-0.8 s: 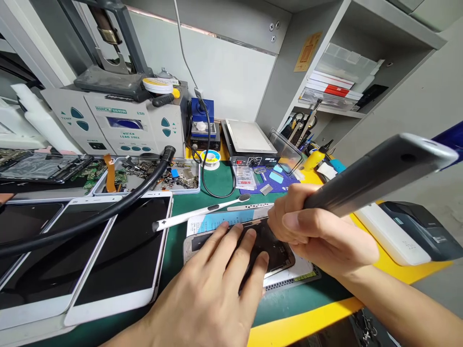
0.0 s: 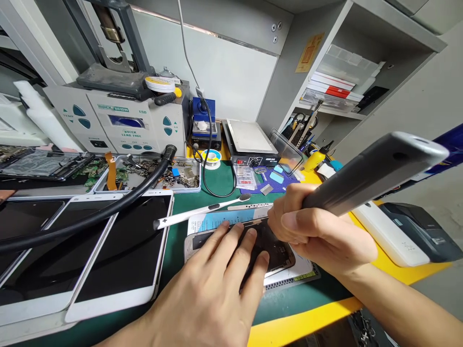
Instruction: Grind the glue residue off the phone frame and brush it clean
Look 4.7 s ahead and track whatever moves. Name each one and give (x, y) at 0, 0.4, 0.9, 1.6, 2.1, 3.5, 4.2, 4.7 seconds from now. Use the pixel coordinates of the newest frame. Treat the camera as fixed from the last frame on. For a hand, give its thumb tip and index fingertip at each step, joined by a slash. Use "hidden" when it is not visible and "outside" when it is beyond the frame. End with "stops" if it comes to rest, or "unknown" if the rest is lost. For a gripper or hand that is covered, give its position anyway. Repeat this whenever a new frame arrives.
gray rotary grinding tool: (363, 178) (360, 179) (356, 179) (360, 176) (355, 175) (351, 175) (352, 174) (365, 180)
left hand: (274, 300)/(273, 255) (249, 289)/(267, 262) (262, 295)/(268, 257) (247, 291)/(266, 262) (247, 294)/(267, 264) (247, 288)/(265, 260) (246, 291)/(267, 265) (246, 287)/(266, 260)

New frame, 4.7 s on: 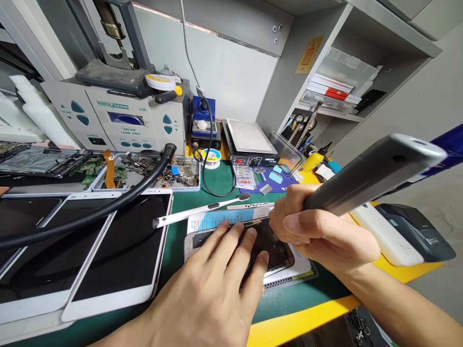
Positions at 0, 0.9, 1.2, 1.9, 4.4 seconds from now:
gray rotary grinding tool: (364, 179) (364, 180) (362, 182) (368, 183) (347, 177)
phone frame with glue residue: (243, 251) (244, 251) (243, 251) (244, 251) (254, 247)
left hand: (245, 286)/(265, 259) (251, 291)/(268, 258) (268, 300)/(274, 257) (251, 284)/(267, 256) (261, 302)/(265, 254)
right hand: (286, 222)/(309, 233) (281, 225)/(307, 237) (282, 227)/(308, 239) (285, 231)/(312, 245) (292, 214)/(315, 230)

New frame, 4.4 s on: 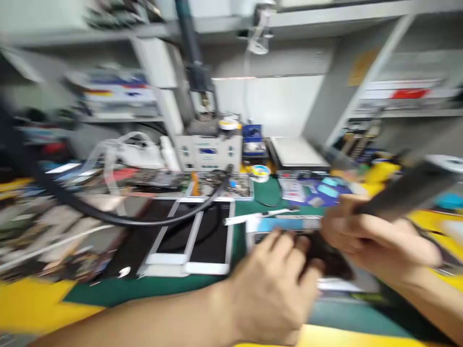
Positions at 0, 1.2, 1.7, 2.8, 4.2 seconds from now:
gray rotary grinding tool: (402, 193) (414, 193) (408, 190) (405, 188) (415, 195)
phone frame with glue residue: (310, 253) (301, 256) stops
left hand: (320, 301)/(321, 262) (330, 306)/(335, 268) (307, 283)/(325, 268) (308, 283)/(326, 268) (305, 288)/(322, 266)
right hand: (344, 222)/(372, 240) (337, 231)/(365, 241) (334, 229)/(362, 239) (336, 227)/(364, 238) (336, 235)/(368, 245)

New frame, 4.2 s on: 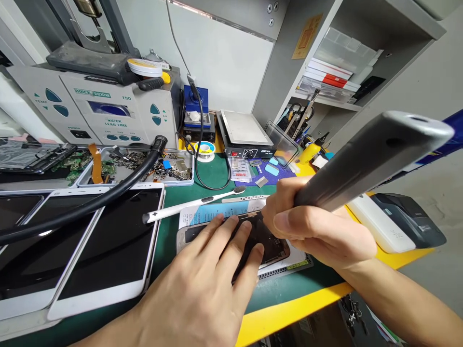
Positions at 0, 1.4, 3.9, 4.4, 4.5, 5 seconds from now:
gray rotary grinding tool: (358, 164) (353, 144) (317, 174) (320, 172) (319, 172) (327, 172)
right hand: (274, 221)/(306, 229) (316, 151)/(334, 171) (301, 153)/(292, 186) (298, 155)/(288, 187) (296, 156)/(287, 189) (302, 154)/(292, 184)

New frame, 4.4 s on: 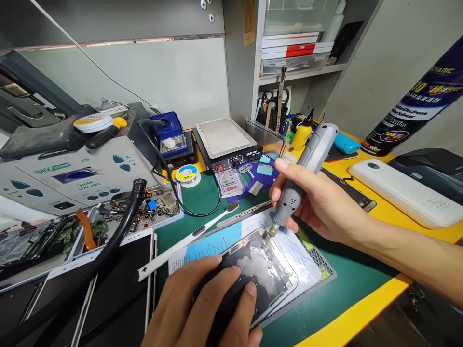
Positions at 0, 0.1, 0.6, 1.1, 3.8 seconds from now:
gray rotary grinding tool: (304, 173) (302, 173) (311, 171) (308, 148) hidden
phone frame with glue residue: hidden hidden (239, 281) (245, 297) hidden
white toothbrush: (190, 239) (190, 239) (190, 239) (190, 239) outside
right hand: (272, 160)/(274, 199) (269, 162)/(274, 201) (274, 160)/(277, 196) (290, 156)/(279, 159) unknown

